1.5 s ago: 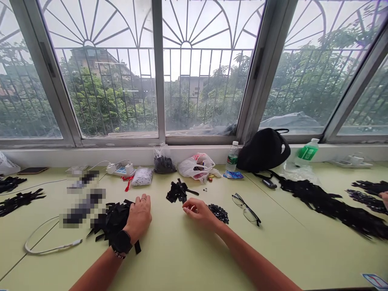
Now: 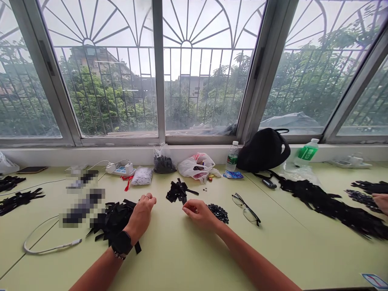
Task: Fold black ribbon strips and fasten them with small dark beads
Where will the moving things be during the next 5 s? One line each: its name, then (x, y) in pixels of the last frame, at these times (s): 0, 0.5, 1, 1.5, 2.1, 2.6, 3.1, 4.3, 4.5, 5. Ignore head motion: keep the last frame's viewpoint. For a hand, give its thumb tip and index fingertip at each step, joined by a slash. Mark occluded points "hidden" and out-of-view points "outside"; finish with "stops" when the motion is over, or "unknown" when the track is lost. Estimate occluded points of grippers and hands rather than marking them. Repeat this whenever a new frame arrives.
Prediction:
left hand: (142, 211)/(155, 209) (144, 211)/(158, 208) (170, 216)/(181, 220) (174, 219)/(184, 222) (173, 213)/(176, 217) (174, 214)/(177, 216) (175, 218)/(178, 213) (174, 219)/(176, 220) stops
right hand: (184, 210)/(185, 214) (184, 211)/(185, 215) (181, 214)/(176, 204) (179, 218)/(173, 213) (179, 217)/(175, 217) (179, 218)/(179, 222) stops

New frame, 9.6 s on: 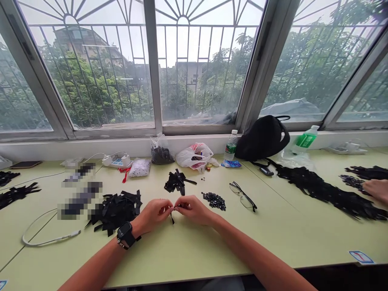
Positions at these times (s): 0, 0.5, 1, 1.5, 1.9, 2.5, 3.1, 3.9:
black ribbon strip: (172, 216) (174, 208) stops

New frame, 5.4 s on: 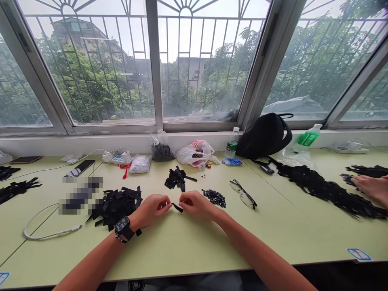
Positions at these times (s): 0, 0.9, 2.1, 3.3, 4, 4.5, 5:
black ribbon strip: (178, 208) (178, 208) (177, 209) (177, 209) (176, 206) (171, 201) (171, 203)
right hand: (182, 206)/(183, 209) (182, 207)/(183, 209) (183, 208)/(182, 209) (183, 208)/(182, 209) (186, 206)/(183, 209) (189, 195)/(186, 197) (204, 185)/(202, 187)

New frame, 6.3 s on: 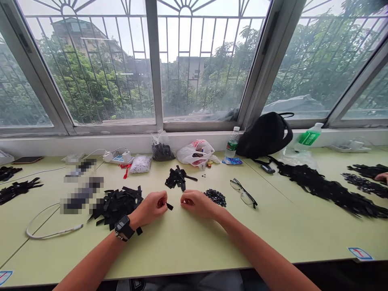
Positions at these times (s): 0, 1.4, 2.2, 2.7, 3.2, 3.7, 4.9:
black ribbon strip: (169, 206) (170, 203) (175, 202) (177, 204) (177, 205) (178, 205) (180, 206)
small dark bead: (182, 202) (174, 203) (179, 201) (180, 204) stops
left hand: (163, 207)/(164, 207) (173, 203)/(174, 207) (173, 204)/(178, 204) (171, 206)/(180, 207) (169, 206)/(182, 204) (170, 207)/(182, 204) (171, 207)/(181, 209)
right hand: (185, 205)/(183, 207) (176, 204)/(179, 205) (182, 200)/(186, 204) (185, 202)/(189, 205) (185, 203)/(190, 206) (185, 203)/(190, 206) (187, 204)/(193, 206)

